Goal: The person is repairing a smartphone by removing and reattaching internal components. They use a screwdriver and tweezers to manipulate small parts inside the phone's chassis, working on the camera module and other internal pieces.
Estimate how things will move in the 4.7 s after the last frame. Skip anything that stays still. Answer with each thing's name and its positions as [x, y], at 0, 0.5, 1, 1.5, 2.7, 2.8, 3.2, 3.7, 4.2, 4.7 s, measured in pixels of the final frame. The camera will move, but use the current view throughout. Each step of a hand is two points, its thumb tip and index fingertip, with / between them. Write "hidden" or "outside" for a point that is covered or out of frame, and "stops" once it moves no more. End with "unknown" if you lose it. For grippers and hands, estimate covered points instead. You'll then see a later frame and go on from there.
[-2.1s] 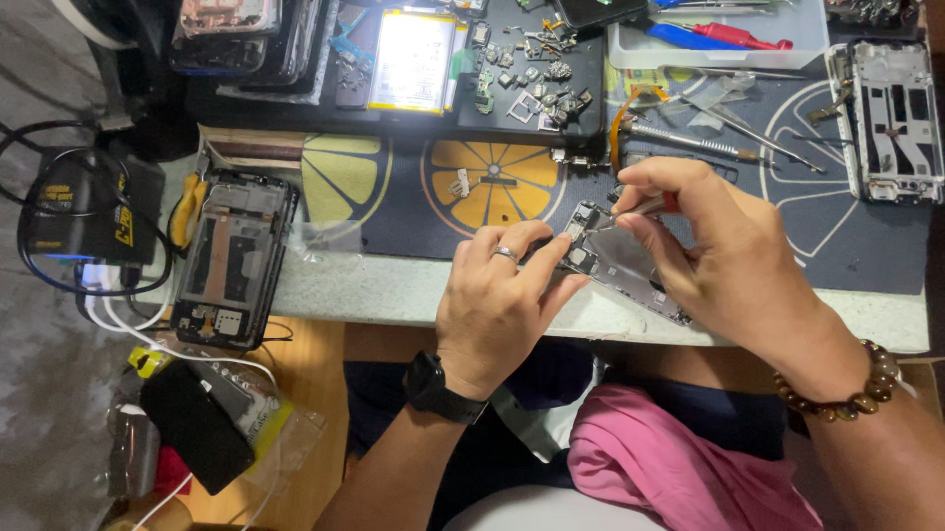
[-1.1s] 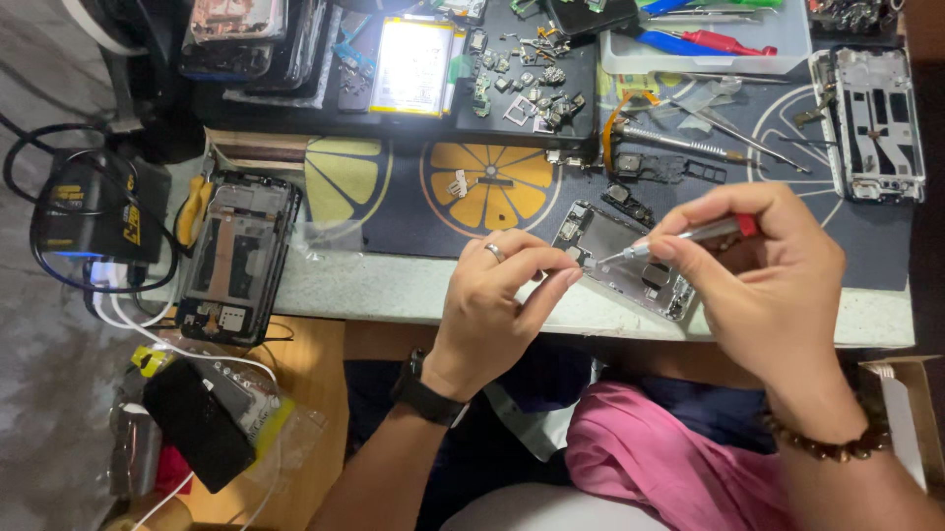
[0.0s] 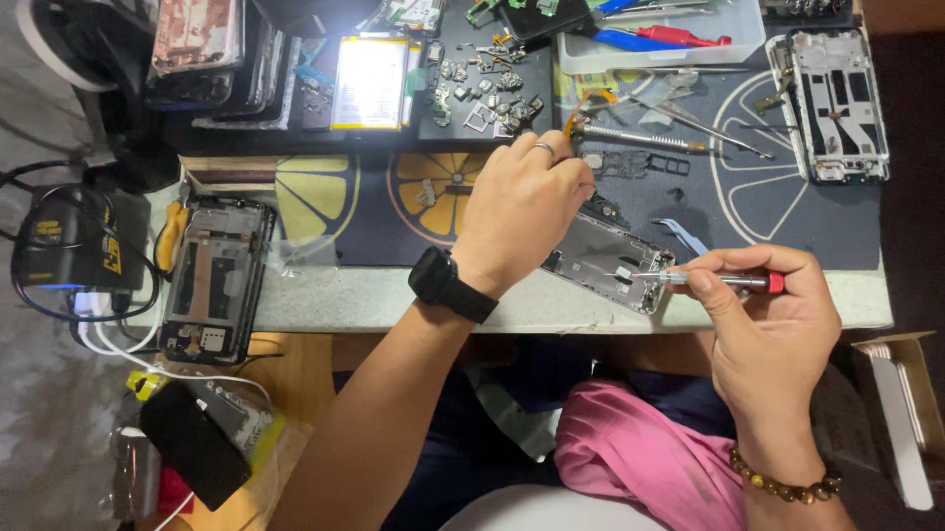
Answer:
silver precision screwdriver with red cap: [712, 279] [697, 253] [617, 185] [586, 179] [589, 178] [586, 175] [554, 187] [559, 188] [566, 186] [581, 183]
open silver phone chassis: [605, 260] [605, 260] [585, 259] [584, 258] [586, 259] [586, 259] [589, 259] [585, 267] stops
left hand: [589, 185]/[584, 184] [529, 241]/[528, 223] [528, 283]/[519, 255] stops
right hand: [697, 270]/[729, 263] [681, 256]/[718, 238] [589, 195]/[610, 168] [572, 191]/[582, 164] [573, 188]/[579, 162] [563, 191]/[579, 165] [545, 205]/[558, 181] [551, 189]/[555, 149] [560, 186]/[563, 153] [559, 189]/[567, 145]

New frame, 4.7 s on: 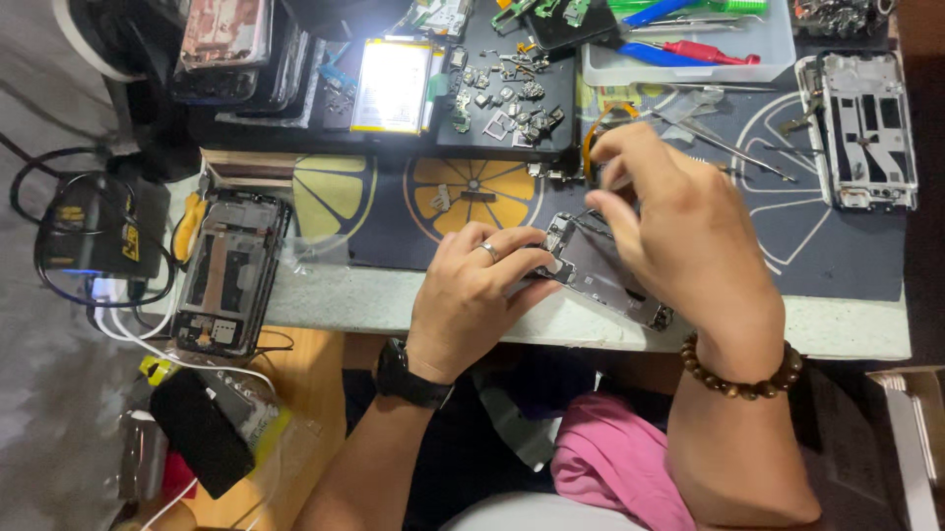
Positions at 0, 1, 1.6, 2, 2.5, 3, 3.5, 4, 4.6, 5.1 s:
silver precision screwdriver with red cap: [613, 192] [669, 186] [718, 177] [660, 197] [609, 211] [600, 216] [595, 216] [587, 219] [593, 221] [571, 226]
open silver phone chassis: [602, 274] [616, 275] [624, 274] [624, 274] [600, 275] [594, 273] [590, 274] [583, 270] stops
left hand: [554, 287]/[545, 261] [559, 259]/[553, 229] [608, 205]/[603, 202] [552, 252]/[545, 243] [549, 268]/[537, 250] stops
right hand: [589, 197]/[602, 153] [642, 197]/[663, 153] [689, 181]/[725, 143] [627, 206]/[645, 173] [589, 227]/[600, 193] [580, 230]/[590, 200] [576, 226]/[591, 201] [566, 235]/[580, 205] [574, 234]/[593, 216] [559, 233]/[571, 213]

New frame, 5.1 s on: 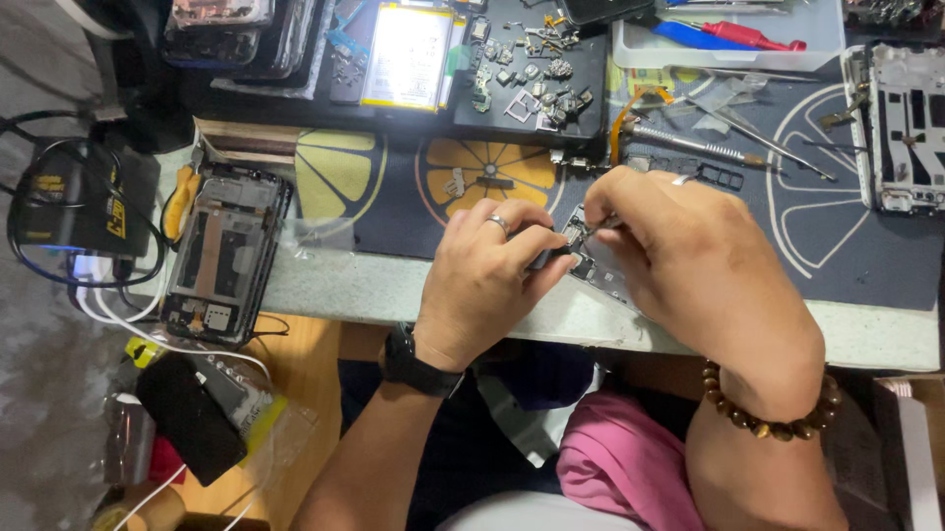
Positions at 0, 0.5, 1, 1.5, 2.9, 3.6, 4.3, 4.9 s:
silver precision screwdriver with red cap: [605, 223] [624, 202] [632, 200] [631, 206] [828, 176] [668, 199] [628, 204] [643, 188]
open silver phone chassis: [605, 270] [615, 273] [616, 275] [611, 274] [648, 276] [632, 272] [619, 272] [620, 271]
left hand: [568, 263]/[556, 244] [572, 263]/[558, 247] [572, 264]/[561, 248] [572, 265]/[560, 248] [632, 204]/[624, 201] [570, 254]/[558, 240] stops
right hand: [591, 230]/[607, 209] [599, 217]/[623, 188] [598, 220]/[629, 187] [601, 219]/[631, 184] [792, 179]/[871, 160] [635, 208]/[663, 186] [602, 216]/[627, 180] [598, 197]/[638, 163]

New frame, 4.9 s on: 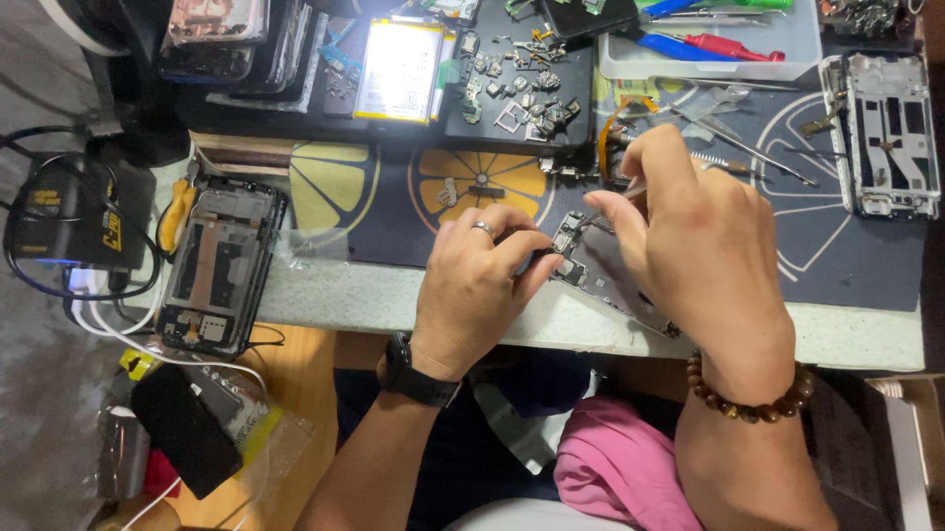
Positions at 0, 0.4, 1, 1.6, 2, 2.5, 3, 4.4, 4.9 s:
silver precision screwdriver with red cap: [629, 193] [614, 202] [621, 207] [611, 210] [621, 209] [683, 214] [735, 190] [630, 198] [609, 206]
open silver phone chassis: [610, 274] [607, 273] [607, 275] [601, 275] [609, 278] [639, 281] [639, 281] [616, 275] [607, 275]
left hand: [558, 264]/[546, 248] [560, 263]/[548, 246] [560, 263]/[548, 246] [555, 263]/[543, 247] [559, 261]/[544, 242] [605, 235]/[603, 218] [629, 200]/[622, 194] [563, 250]/[553, 237] [562, 249]/[553, 236]
right hand: [586, 203]/[624, 169] [596, 211]/[617, 174] [598, 210]/[616, 178] [591, 219]/[610, 176] [603, 220]/[620, 181] [659, 223]/[695, 182] [703, 196]/[745, 165] [607, 206]/[631, 178] [595, 211]/[606, 183]

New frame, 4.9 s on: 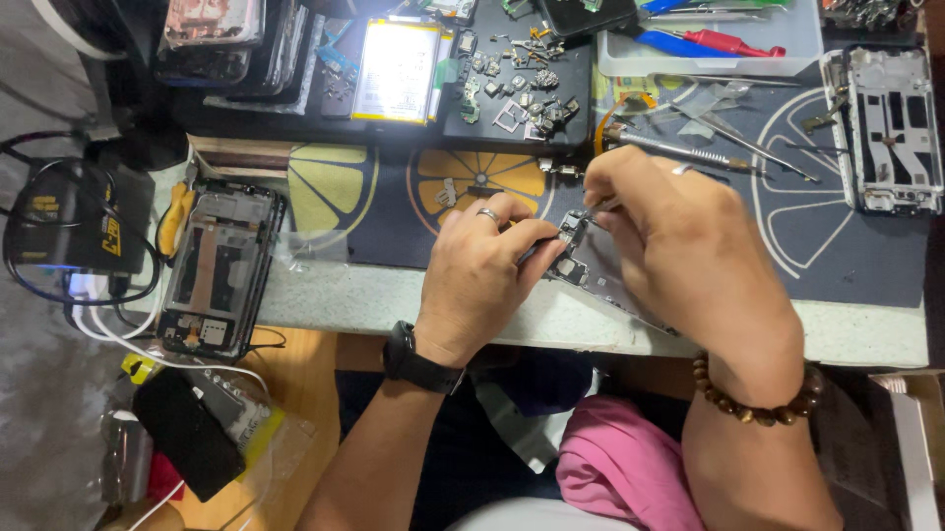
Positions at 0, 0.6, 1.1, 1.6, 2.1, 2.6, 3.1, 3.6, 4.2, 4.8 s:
silver precision screwdriver with red cap: [605, 205] [620, 194] [624, 192] [614, 199] [619, 199] [663, 192] [729, 186] [708, 195] [639, 215] [620, 213]
open silver phone chassis: [605, 274] [609, 272] [602, 275] [603, 275] [608, 273] [624, 274] [641, 278] [638, 272] [579, 309] [574, 306]
left hand: [559, 249]/[550, 236] [561, 246]/[554, 232] [560, 246]/[552, 233] [562, 247]/[555, 232] [559, 247]/[551, 232] [569, 240]/[563, 222] [619, 207]/[618, 205] [581, 254]/[572, 243] [552, 245]/[558, 233] [554, 242]/[537, 234]
right hand: [591, 210]/[601, 182] [599, 197]/[617, 161] [593, 199]/[624, 162] [595, 209]/[619, 170] [602, 214]/[616, 163] [644, 202]/[669, 166] [698, 191]/[740, 156] [667, 202]/[706, 164] [611, 225]/[631, 195] [595, 223]/[612, 195]

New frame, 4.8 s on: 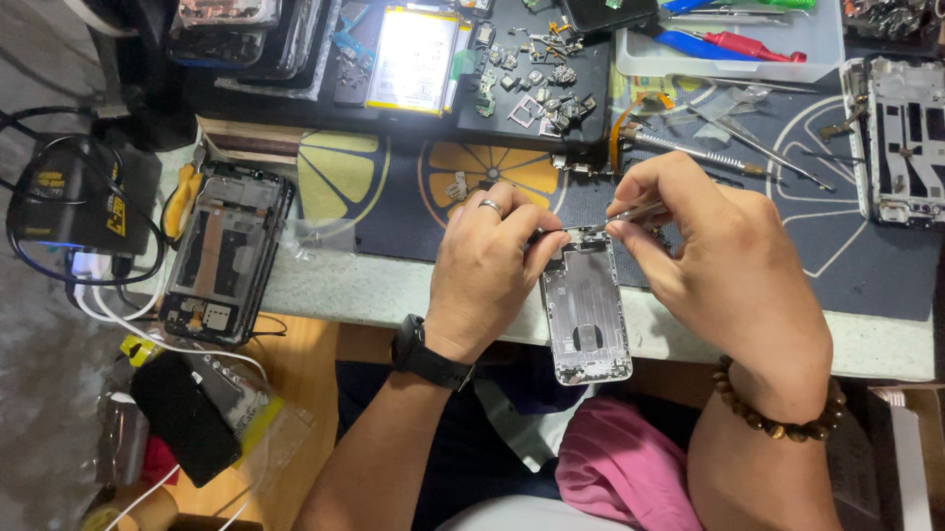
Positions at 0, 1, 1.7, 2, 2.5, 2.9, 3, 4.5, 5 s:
silver precision screwdriver with red cap: [638, 212] [624, 214] [620, 218] [614, 223] [621, 214] [632, 213] [631, 213] [637, 218] [623, 221]
left hand: [566, 239]/[549, 231] [563, 239]/[552, 230] [576, 259]/[559, 226] [575, 254]/[557, 229] [574, 249]/[559, 225] [560, 245]/[567, 230] [563, 244]/[567, 229] [561, 261]/[561, 217] [562, 266]/[547, 170]
right hand: [611, 221]/[631, 193] [598, 222]/[618, 190] [592, 223]/[620, 183] [593, 222]/[615, 182] [604, 220]/[621, 185] [605, 220]/[624, 183] [613, 222]/[626, 187] [610, 232]/[632, 199] [600, 235]/[621, 203]

